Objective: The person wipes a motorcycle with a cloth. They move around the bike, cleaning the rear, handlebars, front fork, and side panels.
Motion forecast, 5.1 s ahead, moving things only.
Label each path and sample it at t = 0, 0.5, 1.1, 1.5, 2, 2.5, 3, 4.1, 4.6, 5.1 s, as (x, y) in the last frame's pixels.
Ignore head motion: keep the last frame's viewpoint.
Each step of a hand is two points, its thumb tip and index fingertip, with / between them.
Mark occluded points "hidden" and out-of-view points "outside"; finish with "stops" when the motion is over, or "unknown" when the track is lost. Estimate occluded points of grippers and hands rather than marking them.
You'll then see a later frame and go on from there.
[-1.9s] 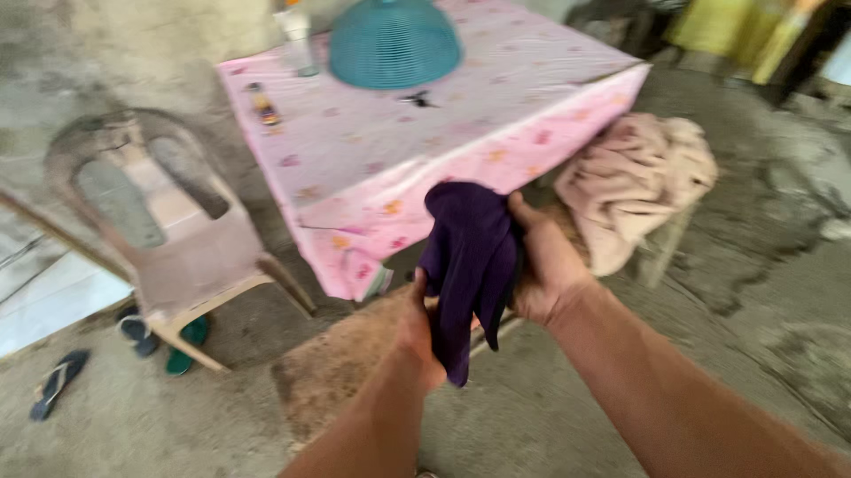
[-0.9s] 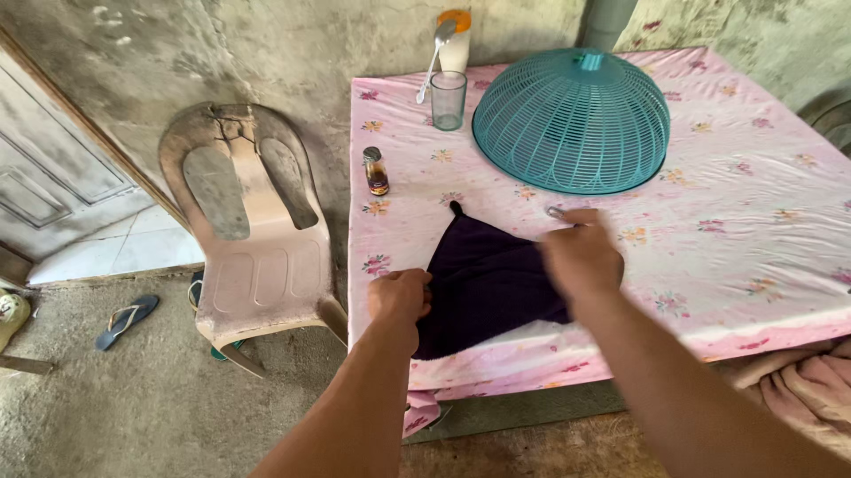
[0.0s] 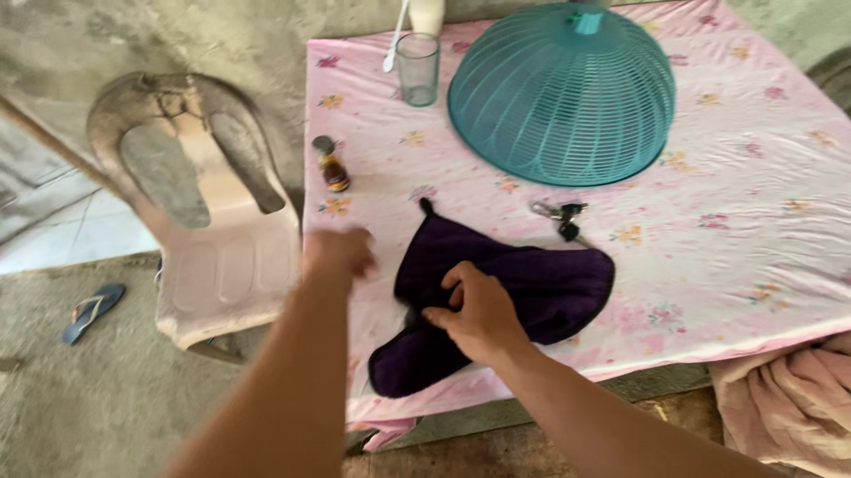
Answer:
purple and grey cloth: (499, 295) (498, 291) (556, 312) stops
small glass bottle: (331, 165) (370, 176) (396, 349) (452, 364) (465, 452) outside outside outside outside (409, 417)
left hand: (369, 237)/(371, 262) (397, 162)/(384, 160) (386, 244)/(408, 261) (404, 269)/(434, 268) (430, 395)/(454, 368) (451, 469)/(462, 471) outside unknown
right hand: (428, 316)/(450, 288) (433, 313)/(459, 285) (444, 331)/(449, 283) (512, 308)/(466, 344) (503, 386)/outside outside outside unknown

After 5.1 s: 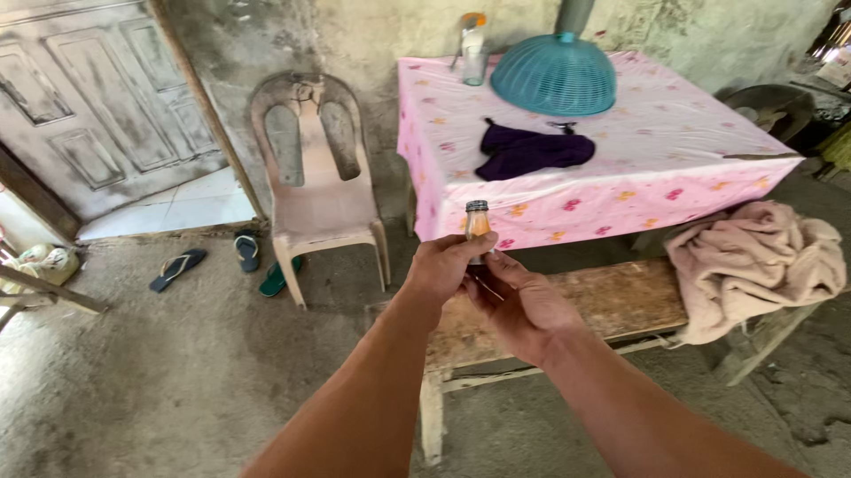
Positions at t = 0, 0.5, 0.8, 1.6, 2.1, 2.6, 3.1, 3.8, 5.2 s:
small glass bottle: (476, 232) (452, 239) (478, 241) (427, 195) (447, 180) (469, 125) stops
left hand: (491, 239)/(485, 250) (414, 243)/(411, 240) (454, 235)/(451, 238) (427, 169)/(416, 162) (429, 149)/(428, 147) (446, 135)/(436, 135) (488, 113)/(475, 91) (499, 80)/(490, 83) (478, 137)/(456, 125)
right hand: (497, 254)/(483, 255) (404, 266)/(401, 264) (453, 255)/(451, 253) (470, 200)/(466, 206) (466, 180)/(461, 187) (495, 158)/(491, 165) (521, 115)/(516, 126) (529, 121)/(525, 127) (522, 130)/(516, 134)

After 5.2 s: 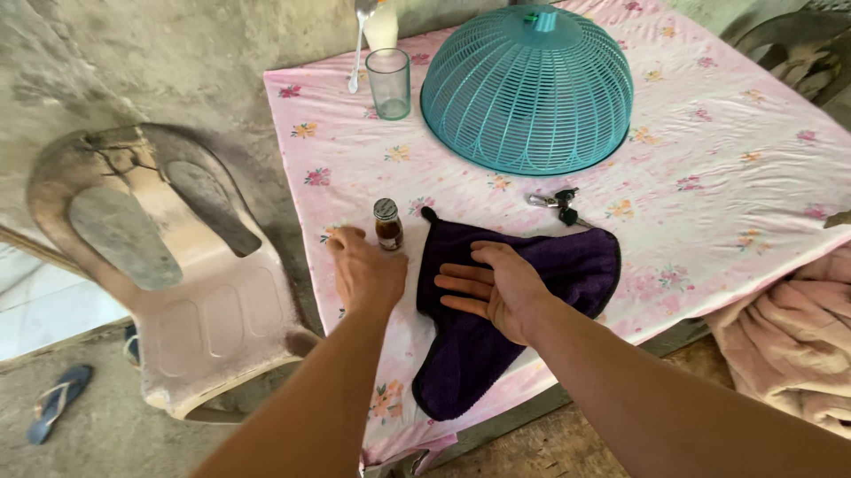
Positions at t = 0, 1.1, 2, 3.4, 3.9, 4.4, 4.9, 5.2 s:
purple and grey cloth: (503, 308) outside outside hidden hidden hidden hidden hidden
left hand: (402, 257)/(358, 235) outside outside unknown
right hand: (482, 250)/(471, 244) outside/(714, 472) unknown

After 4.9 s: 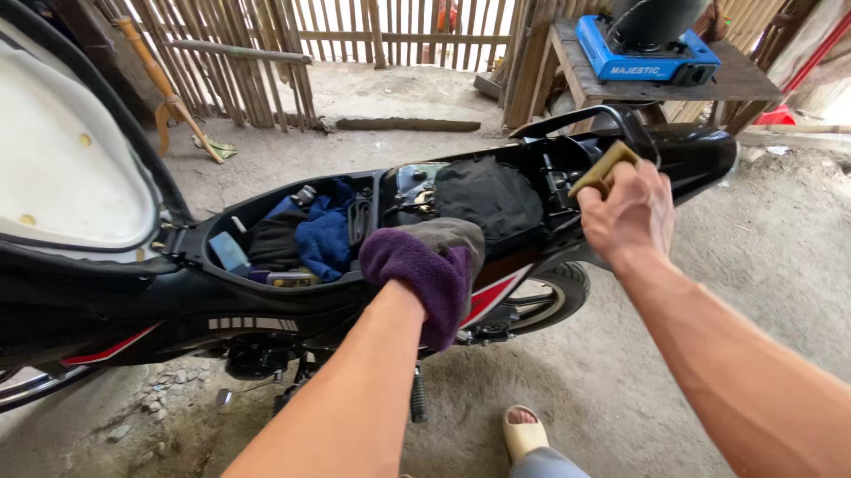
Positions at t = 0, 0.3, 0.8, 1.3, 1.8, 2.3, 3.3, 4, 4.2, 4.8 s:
purple and grey cloth: (425, 268) (414, 264) (415, 254) (434, 249) (431, 241) (463, 251) (542, 347) (612, 279) (544, 214) (504, 210)
olive-brown sponge cloth: (602, 171) (548, 257) (639, 178) (555, 266) (603, 216) (578, 244) (569, 270) (610, 240) (644, 207) (555, 174)
left hand: (461, 257)/(452, 256) (466, 255)/(460, 245) (464, 266)/(449, 261) (467, 273)/(453, 265) (469, 274)/(457, 263) (500, 280)/(496, 271) (537, 341)/(523, 337) (512, 256)/(500, 248) (459, 205)/(453, 200) (425, 195)/(430, 205)
right hand: (587, 189)/(609, 183) (544, 250)/(538, 258) (642, 176)/(642, 172) (558, 258)/(559, 254) (619, 204)/(609, 207) (565, 260)/(577, 253) (566, 268)/(566, 262) (626, 231)/(618, 224) (667, 204)/(659, 197) (578, 194)/(553, 153)

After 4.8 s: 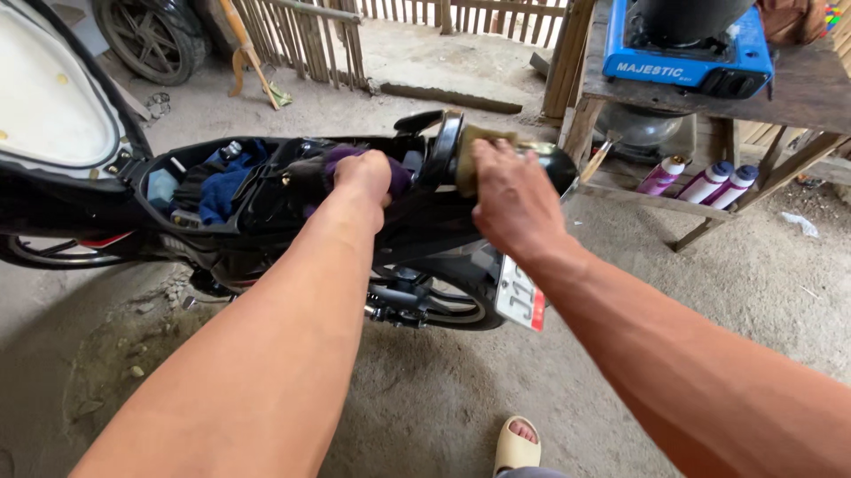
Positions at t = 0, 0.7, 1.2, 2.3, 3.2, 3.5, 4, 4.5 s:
purple and grey cloth: (362, 170) (344, 193) stops
olive-brown sponge cloth: (479, 155) (460, 170) (384, 151) (521, 305) (525, 242) (516, 272) (478, 295) (546, 160)
left hand: (373, 160)/(381, 171) (404, 154)/(405, 138) (383, 201)/(375, 190) (394, 234)/(390, 202) (514, 283)/(511, 268) (499, 288)/(491, 272) (425, 299)/(435, 291) (408, 315)/(423, 310)
right hand: (500, 180)/(483, 134) (486, 215)/(458, 172) (407, 195)/(378, 180) (538, 317)/(531, 292) (528, 240)/(522, 236) (525, 270)/(508, 267) (500, 277)/(484, 275) (561, 201)/(543, 167)

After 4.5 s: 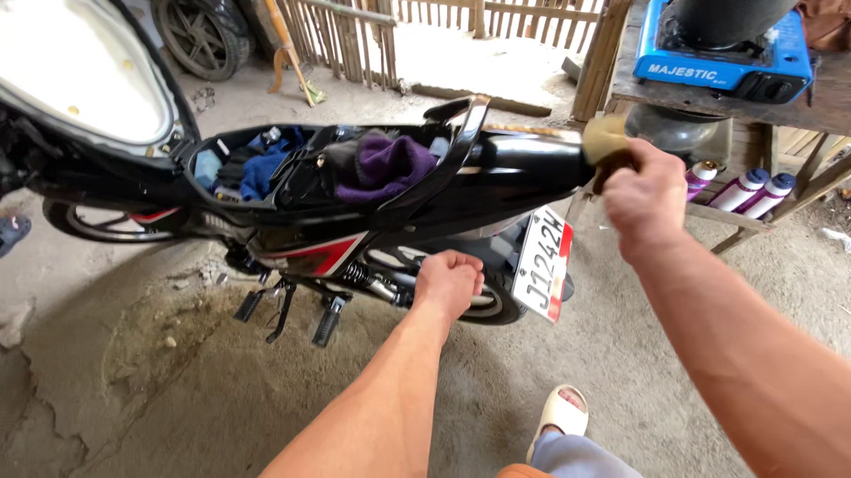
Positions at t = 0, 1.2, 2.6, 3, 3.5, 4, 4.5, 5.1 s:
olive-brown sponge cloth: (608, 142) (306, 309) outside outside outside outside outside outside
motorcycle handlebar with mirror: (0, 155) (0, 155) (0, 155) outside outside outside (41, 135) outside
left hand: (468, 270)/(481, 268) (274, 349)/(281, 335) outside outside outside outside outside outside
right hand: (618, 179)/(603, 149) (319, 298)/(304, 297) outside outside outside outside outside outside

